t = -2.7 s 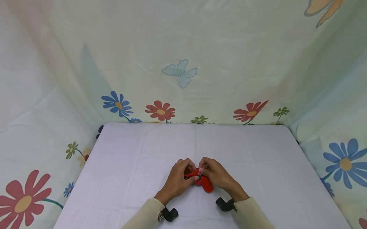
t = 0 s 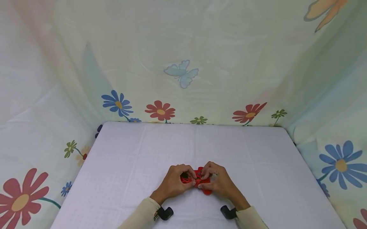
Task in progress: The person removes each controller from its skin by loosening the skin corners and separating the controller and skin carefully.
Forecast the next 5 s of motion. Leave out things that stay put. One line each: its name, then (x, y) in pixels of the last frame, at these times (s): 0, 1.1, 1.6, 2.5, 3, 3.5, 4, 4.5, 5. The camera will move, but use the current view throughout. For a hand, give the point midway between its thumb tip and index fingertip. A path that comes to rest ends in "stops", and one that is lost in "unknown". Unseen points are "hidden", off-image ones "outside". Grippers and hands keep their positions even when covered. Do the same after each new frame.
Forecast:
left hand: (204, 180) (207, 183) (207, 182) (204, 181) (205, 179) (206, 175) (204, 173) (203, 169) (202, 171)
right hand: (208, 184) (214, 177) (216, 181) (218, 184) (218, 181) (217, 184) stops

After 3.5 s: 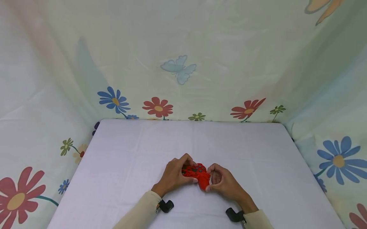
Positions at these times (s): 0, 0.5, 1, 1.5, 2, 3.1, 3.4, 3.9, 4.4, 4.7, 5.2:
red game controller: (193, 171) (192, 170) (191, 167) (190, 168) (189, 167) (188, 166) (189, 166) (189, 165) (191, 166) stops
left hand: (204, 172) (203, 170) (201, 166) (200, 168) (199, 166) (199, 166) (199, 166) (199, 165) (200, 166) (201, 169) (199, 174)

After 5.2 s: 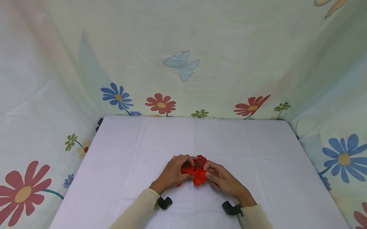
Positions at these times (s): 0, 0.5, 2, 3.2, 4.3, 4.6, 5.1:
red game controller: (193, 164) (193, 163) (197, 160) (199, 161) stops
left hand: (201, 171) (202, 172) (207, 164) (206, 160) (209, 164) stops
right hand: (213, 174) (211, 170) (214, 162) (219, 180) (218, 179) (215, 180) (214, 181)

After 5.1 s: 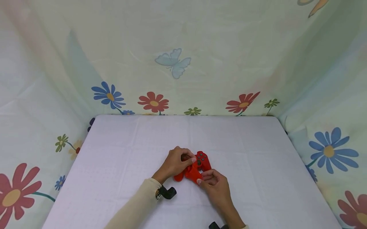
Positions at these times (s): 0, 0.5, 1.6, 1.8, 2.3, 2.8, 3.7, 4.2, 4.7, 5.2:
left hand: (204, 159) (186, 158) (186, 164) (187, 164) (190, 160) (188, 162) (190, 168) stops
right hand: (208, 177) (207, 160) (192, 156) (193, 154) (196, 154) (196, 154) (196, 154) stops

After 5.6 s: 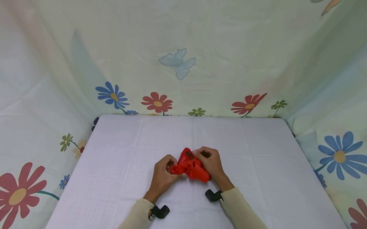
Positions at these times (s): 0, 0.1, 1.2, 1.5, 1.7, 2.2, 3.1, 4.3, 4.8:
red silicone controller skin: (187, 167) (186, 168) (186, 178) (186, 178) (186, 179) (187, 182) (186, 183) stops
left hand: (190, 171) (189, 171) (191, 176) (188, 172) (184, 174) (185, 175) (181, 176) (182, 177) (178, 176)
right hand: (202, 153) (201, 152) (203, 169) (203, 173) (204, 176) (206, 181) (210, 181) (207, 177) (207, 177)

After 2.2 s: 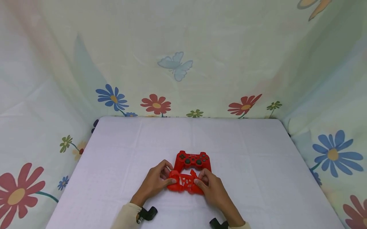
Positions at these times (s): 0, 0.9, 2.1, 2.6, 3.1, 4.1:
left hand: (183, 175) (180, 176) (181, 176) (176, 176) (193, 172) (196, 175)

